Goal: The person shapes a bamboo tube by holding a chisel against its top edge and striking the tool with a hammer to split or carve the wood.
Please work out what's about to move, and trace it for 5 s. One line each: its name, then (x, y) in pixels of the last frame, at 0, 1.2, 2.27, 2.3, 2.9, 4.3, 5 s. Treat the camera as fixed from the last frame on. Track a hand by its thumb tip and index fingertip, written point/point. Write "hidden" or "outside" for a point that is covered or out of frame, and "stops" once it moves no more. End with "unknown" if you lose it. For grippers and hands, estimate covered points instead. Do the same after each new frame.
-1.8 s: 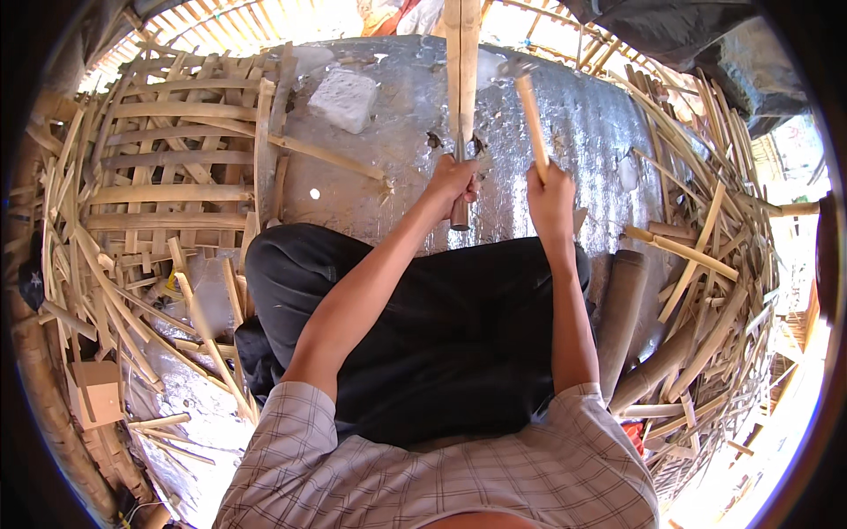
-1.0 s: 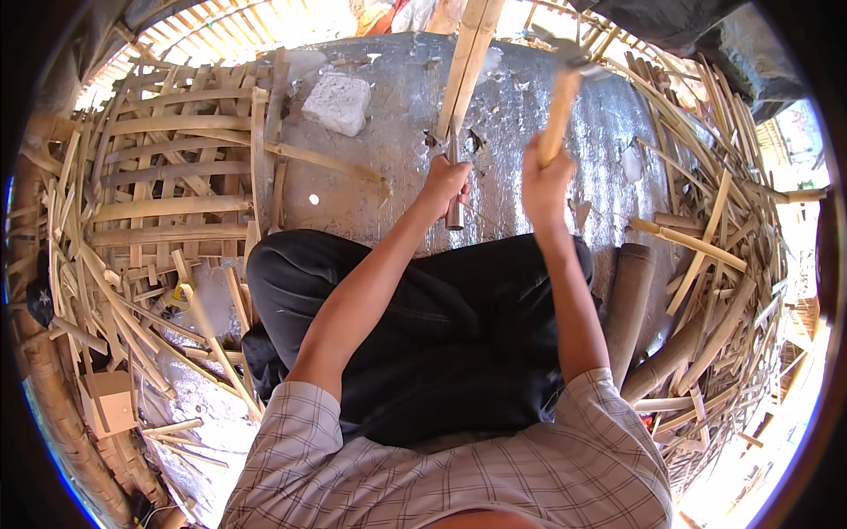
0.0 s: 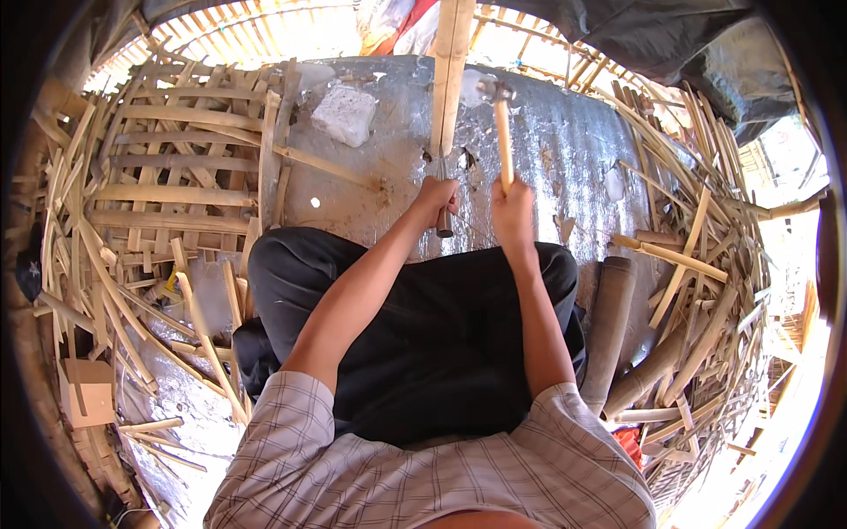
pale bamboo tube: (450, 73) (537, 176) (537, 176) (537, 176) (491, 86) (459, 90) (460, 89)
steel chisel blade with metal handle: (442, 189) (384, 186) (414, 216) (420, 215) (453, 202) stops
wooden-handled hammer: (504, 138) (483, 143) (472, 146) (471, 146) (486, 158) (530, 107) (496, 185)
left hand: (457, 187)/(452, 193) (393, 184)/(377, 160) (434, 209)/(424, 203) (440, 207)/(428, 205) (473, 190)/(457, 197) (465, 192)/(450, 195) (466, 196)/(453, 200)
right hand: (496, 188)/(498, 191) (491, 183)/(499, 183) (478, 187)/(481, 186) (478, 188)/(482, 188) (490, 194)/(492, 202) (514, 160)/(520, 161) (521, 209)/(527, 207)

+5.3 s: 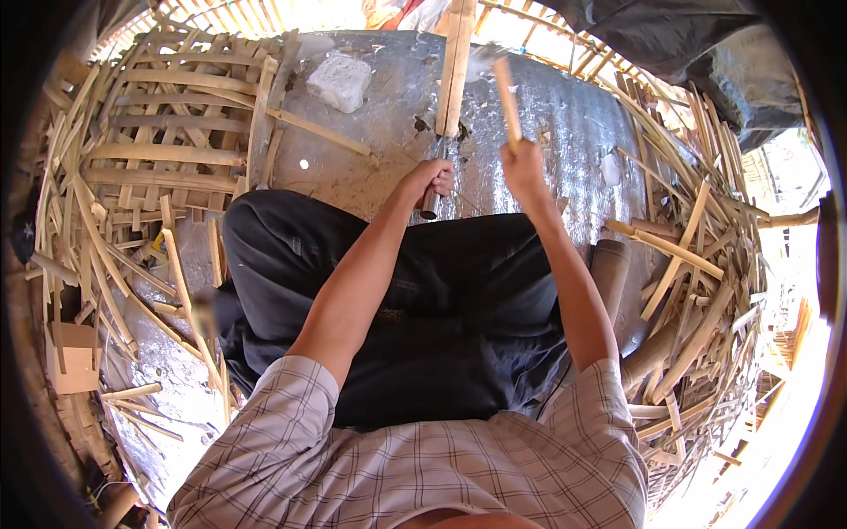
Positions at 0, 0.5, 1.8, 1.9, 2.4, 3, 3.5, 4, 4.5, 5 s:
pale bamboo tube: (455, 63) (453, 49) (524, 196) (525, 196) (505, 197) (500, 193) (497, 184) (444, 130) (445, 128) (448, 135)
steel chisel blade with metal handle: (435, 179) (434, 172) (388, 239) (384, 235) (366, 248) (359, 245) (211, 270) (349, 106) (384, 150) (377, 143)
wooden-handled hammer: (508, 101) (506, 118) (433, 134) (433, 129) (404, 175) (393, 172) (423, 167) (505, 121) (494, 119) (505, 110)
left hand: (454, 168)/(442, 171) (453, 163)/(439, 166) (391, 260)/(386, 240) (378, 263)/(375, 239) (326, 263)/(350, 238) (312, 271)/(330, 235) (224, 306)/(212, 275) (356, 130)/(349, 117) (380, 179)/(375, 148) (405, 162)/(391, 154)
right hand: (502, 151)/(508, 156) (507, 157)/(510, 162) (465, 161)/(474, 156) (470, 161)/(474, 155) (455, 189)/(452, 178) (449, 187)/(442, 177) (476, 177)/(474, 167) (517, 156)/(521, 159) (503, 152)/(502, 161) (504, 145)/(507, 156)

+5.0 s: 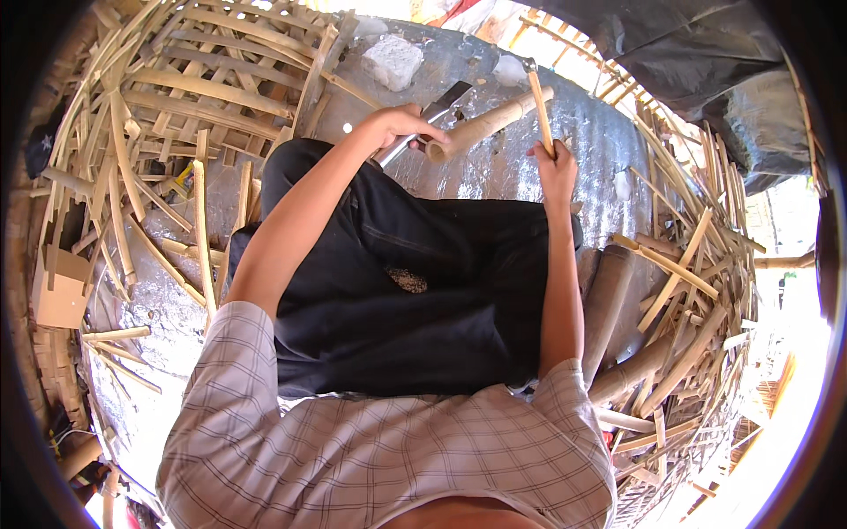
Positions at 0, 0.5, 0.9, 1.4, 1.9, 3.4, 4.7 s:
pale bamboo tube: (490, 123) (522, 127) (557, 115) (566, 100) (597, 167) (625, 173) (596, 122)
steel chisel blade with metal handle: (422, 120) (468, 103) (523, 30) (535, 66) (430, 199) (574, 155) (474, 167)
wooden-handled hammer: (541, 111) (602, 56) (702, 56) (701, 64) (717, 269) (706, 266) (664, 181)
left hand: (446, 140)/(432, 134) (522, 89)/(519, 110) (576, 15)/(557, 42) (568, 98)/(543, 87) (453, 228)/(444, 195) (604, 155)/(591, 161) (489, 193)/(480, 133)
right hand: (537, 141)/(537, 153) (539, 116)/(539, 104) (629, 50)/(616, 61) (633, 39)/(644, 82) (696, 185)/(679, 229) (646, 164)/(652, 210) (584, 124)/(601, 146)

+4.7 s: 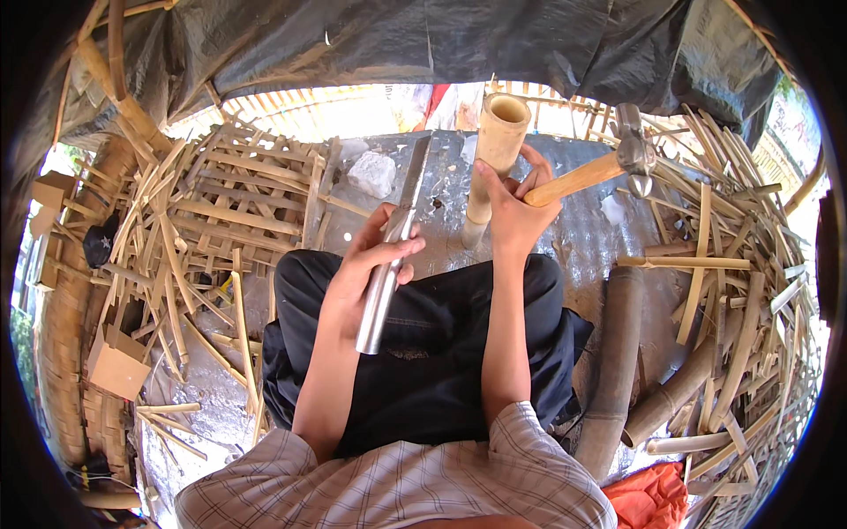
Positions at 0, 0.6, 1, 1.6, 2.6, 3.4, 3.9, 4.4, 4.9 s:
pale bamboo tube: (492, 161) (488, 165) (487, 161) (487, 160) (475, 155) (471, 165) (481, 166) (489, 158) (482, 159)
steel chisel blade with metal handle: (396, 235) (392, 215) (407, 188) (419, 183) (423, 140) (427, 155) (439, 156) (439, 153) (424, 154)
wooden-handled hammer: (582, 176) (569, 180) (563, 180) (559, 183) (590, 60) (677, 25) (646, 62) (596, 65) (572, 107)
left hand: (404, 250)/(401, 211) (365, 202)/(414, 197) (419, 198)/(435, 145) (437, 195)/(442, 182) (460, 110)/(435, 110) (469, 126)/(444, 128) (482, 132)/(461, 127) (484, 128)/(459, 126) (461, 132)/(444, 127)
right hand: (483, 168)/(508, 179) (475, 168)/(508, 158) (476, 168)/(504, 164) (474, 167)/(509, 200) (599, 110)/(612, 149) (628, 65)/(640, 109) (628, 137)/(634, 157) (621, 145)/(634, 158) (600, 153)/(614, 168)

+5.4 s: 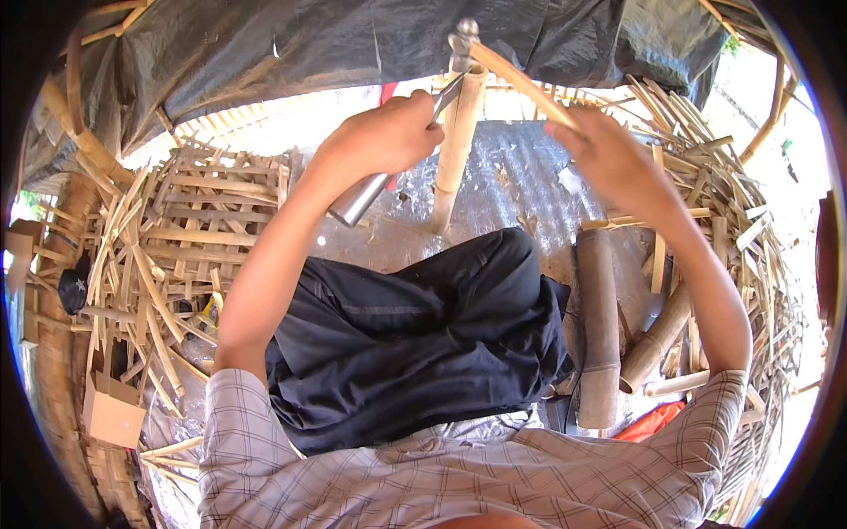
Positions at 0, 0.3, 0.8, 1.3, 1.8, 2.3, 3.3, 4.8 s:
pale bamboo tube: (455, 145) (459, 143) (453, 139) (470, 148) (473, 150) (478, 150) (467, 143) (458, 149)
steel chisel blade with metal handle: (396, 151) (398, 146) (393, 146) (418, 161) (422, 167) (427, 171) (410, 168) (403, 189)
wooden-handled hammer: (520, 83) (586, 53) (501, 55) (516, 115) (515, 108) (564, 85) (627, 100) (499, 149)
left hand: (429, 126)/(408, 124) (429, 127)/(409, 130) (436, 128)/(413, 130) (458, 139)/(434, 137) (454, 144)/(433, 140) (460, 150)/(441, 141) (445, 152)/(422, 146) (430, 168)/(413, 161)
right hand: (557, 112)/(572, 122) (565, 102)/(576, 117) (539, 115)/(551, 120) (542, 161)/(554, 162) (552, 152)/(566, 165) (577, 149)/(589, 175) (571, 156)/(573, 162) (523, 180)/(541, 187)

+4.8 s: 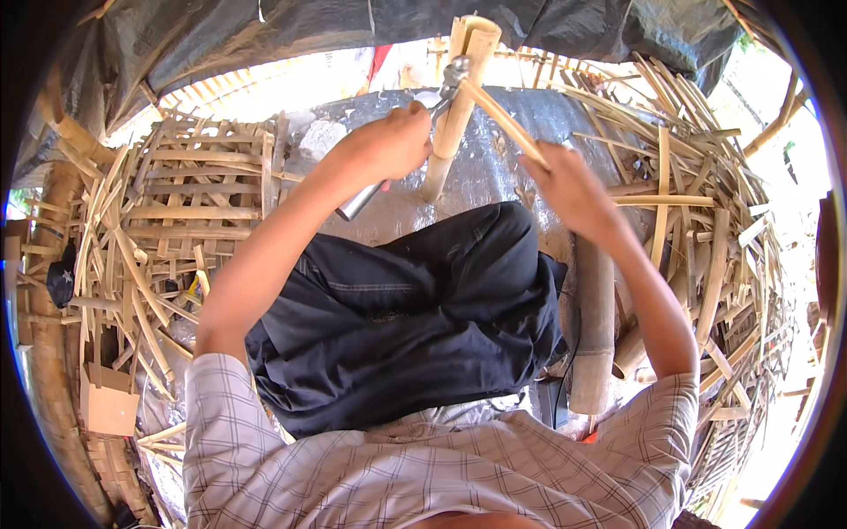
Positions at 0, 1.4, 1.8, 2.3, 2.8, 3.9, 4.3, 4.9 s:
pale bamboo tube: (455, 116) (452, 114) (452, 116) (437, 106) (459, 101) (389, 81) (381, 70) (400, 71)
steel chisel blade with metal handle: (393, 159) (392, 176) (396, 179) (383, 176) (396, 181) (410, 152) (397, 137) (413, 142)
wooden-handled hammer: (502, 119) (492, 132) (488, 144) (482, 154) (466, 161) (475, 150) (475, 31) (454, 109)
left hand: (423, 137)/(404, 129) (413, 161)/(397, 145) (416, 160)/(399, 149) (406, 162)/(390, 151) (430, 171)/(412, 162) (431, 142)/(418, 159) (413, 128)/(401, 151) (431, 138)/(423, 149)
right hand: (527, 154)/(545, 163) (524, 169)/(538, 177) (508, 177)/(525, 184) (511, 183)/(526, 190) (483, 197)/(498, 208) (476, 181)/(479, 208) (472, 85)/(479, 107) (470, 131)/(482, 141)

